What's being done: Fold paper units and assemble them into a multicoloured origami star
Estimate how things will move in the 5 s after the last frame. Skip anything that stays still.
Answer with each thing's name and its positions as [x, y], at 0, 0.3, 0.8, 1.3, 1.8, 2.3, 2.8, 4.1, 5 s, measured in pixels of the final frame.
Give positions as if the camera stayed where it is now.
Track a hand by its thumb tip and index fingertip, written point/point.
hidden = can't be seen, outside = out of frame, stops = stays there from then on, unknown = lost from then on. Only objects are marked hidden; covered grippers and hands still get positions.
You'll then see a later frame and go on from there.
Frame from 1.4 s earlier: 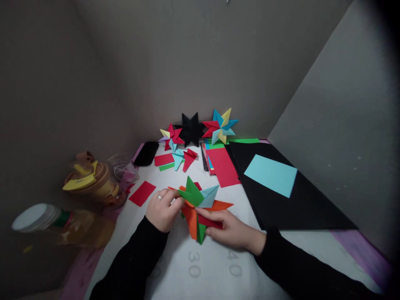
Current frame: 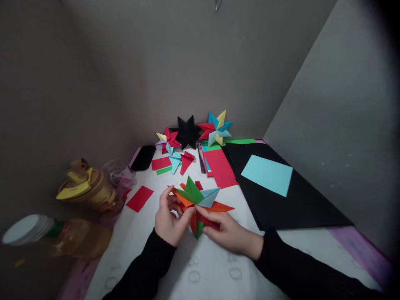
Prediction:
orange, green, red and blue origami star: [198, 206] [197, 205] [200, 203] [199, 204] [199, 207] [195, 212] [194, 215] [192, 226] [192, 217]
left hand: [191, 207]/[173, 187] [187, 201]/[167, 188] [187, 193]/[180, 191] [174, 198]/[170, 185] [172, 202]/[177, 200] [175, 207]/[181, 203] [175, 206]/[177, 204] [180, 202]/[175, 208] [183, 201]/[170, 196]
right hand: [205, 229]/[194, 204] [203, 232]/[191, 205] [205, 228]/[195, 200] [207, 230]/[195, 204] [208, 234]/[193, 210] [206, 237]/[191, 214] [205, 240]/[190, 218] [205, 251]/[186, 226] [205, 243]/[190, 217]

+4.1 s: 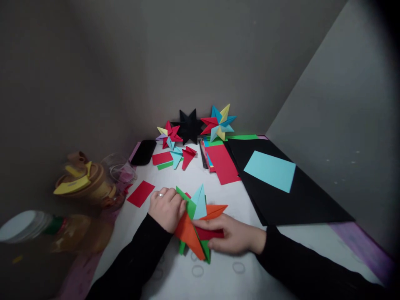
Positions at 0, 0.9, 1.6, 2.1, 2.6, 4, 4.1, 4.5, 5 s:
orange, green, red and blue origami star: [196, 222] [196, 213] [197, 213] [196, 221] [194, 222] [186, 209] [186, 208] [189, 210] [194, 218]
left hand: [183, 198]/[178, 204] [186, 196]/[172, 191] [184, 204]/[179, 186] [185, 213]/[181, 195] [183, 207]/[179, 184] [182, 202]/[180, 196] [182, 201]/[181, 195] [187, 204]/[184, 197] [194, 210]/[191, 203]
right hand: [210, 246]/[190, 221] [209, 239]/[193, 213] [210, 236]/[194, 213] [212, 242]/[191, 224] [210, 245]/[190, 223] [238, 188]/[217, 203] [237, 188]/[219, 199] [219, 203]/[206, 211] [211, 226]/[194, 216]

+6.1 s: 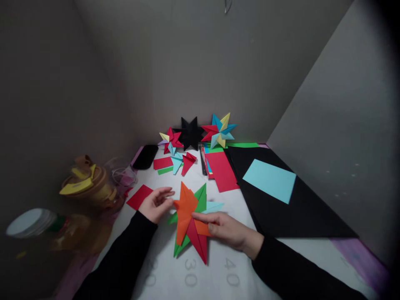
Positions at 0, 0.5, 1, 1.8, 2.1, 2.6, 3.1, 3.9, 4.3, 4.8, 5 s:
orange, green, red and blue origami star: [193, 217] [205, 198] [207, 196] [209, 194] [208, 192] [200, 207] [197, 210] [196, 212] stops
light blue folded paper unit: [177, 162] [177, 161] [174, 162] [176, 209] [139, 190] [183, 213] [175, 213] [170, 216] [171, 220] [170, 221] [172, 223]
left hand: [173, 199]/[170, 192] [172, 151]/[169, 151] [170, 156]/[168, 155] [168, 198]/[166, 195] [124, 187]/[125, 185] [169, 199]/[167, 199] [162, 194]/[161, 193] [162, 194]/[158, 194] [164, 197]/[160, 196] [164, 198]/[161, 197] [166, 199]/[163, 198]
right hand: [208, 228]/[193, 216] [214, 206]/[204, 197] [217, 205]/[206, 194] [220, 202]/[211, 191] [219, 200]/[210, 190] [213, 218]/[200, 207] [211, 221]/[198, 209] [211, 226]/[197, 212] stops

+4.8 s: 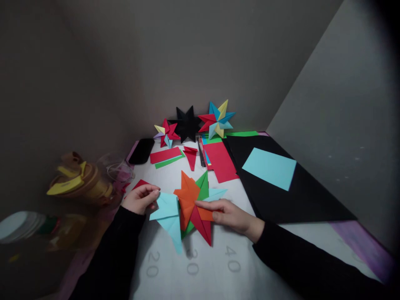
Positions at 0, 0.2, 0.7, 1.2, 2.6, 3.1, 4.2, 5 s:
orange, green, red and blue origami star: [195, 204] [195, 205] [194, 208] [195, 208] [194, 207] [193, 210] [193, 214] [193, 214]
light blue folded paper unit: [169, 214] [171, 216] [171, 214] [182, 213] [181, 210] [181, 216] [183, 224] [182, 223]
left hand: [161, 192]/[158, 191] [164, 193]/[160, 192] [163, 191]/[160, 191] [171, 191]/[166, 191] [169, 190]/[166, 191] [169, 190]/[164, 181] [179, 207]/[175, 208] [181, 204]/[175, 206]
right hand: [210, 217]/[196, 203] [211, 218]/[196, 204] [211, 225]/[195, 208] [211, 225]/[194, 207] [209, 227]/[193, 209] [209, 228]/[192, 209] [209, 232]/[191, 213] [208, 233]/[190, 213]

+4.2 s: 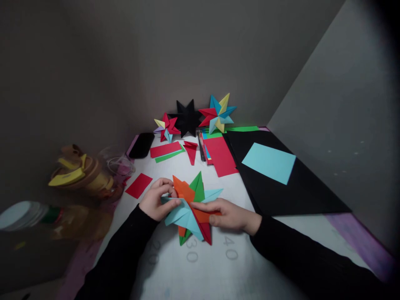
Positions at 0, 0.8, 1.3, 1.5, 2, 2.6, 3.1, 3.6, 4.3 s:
left hand: [179, 199]/[175, 200] [181, 196]/[175, 198] [182, 197]/[174, 201] [183, 197]/[171, 199] [183, 197]/[169, 193] [184, 198]/[171, 194] [174, 192]/[170, 184] [170, 194]/[171, 192] [175, 198]/[176, 198]
right hand: [208, 222]/[191, 205] [208, 223]/[190, 204] [208, 224]/[190, 206] [209, 227]/[190, 208] [209, 219]/[194, 214] [206, 225]/[190, 212] [205, 220]/[192, 206] stops

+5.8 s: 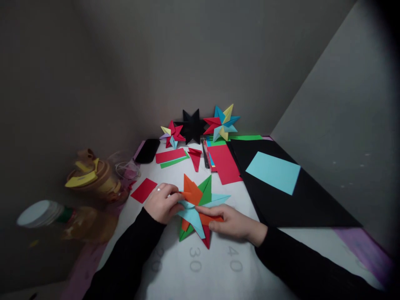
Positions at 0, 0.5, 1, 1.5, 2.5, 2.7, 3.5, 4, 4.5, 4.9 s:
left hand: [183, 202]/[184, 198] [176, 196]/[172, 195] [177, 199]/[181, 195] [182, 210]/[187, 199] [180, 198]/[179, 198] [181, 198]/[182, 199] [184, 198]/[177, 192] [185, 195]/[170, 178] [189, 201]/[182, 188] [178, 193]/[171, 179]
right hand: [208, 228]/[196, 208] [208, 228]/[195, 208] [209, 230]/[195, 209] [209, 234]/[195, 212] [211, 233]/[195, 212] [211, 236]/[195, 214] [212, 235]/[194, 212] [211, 235]/[195, 211] [212, 244]/[193, 217] [210, 235]/[195, 211]

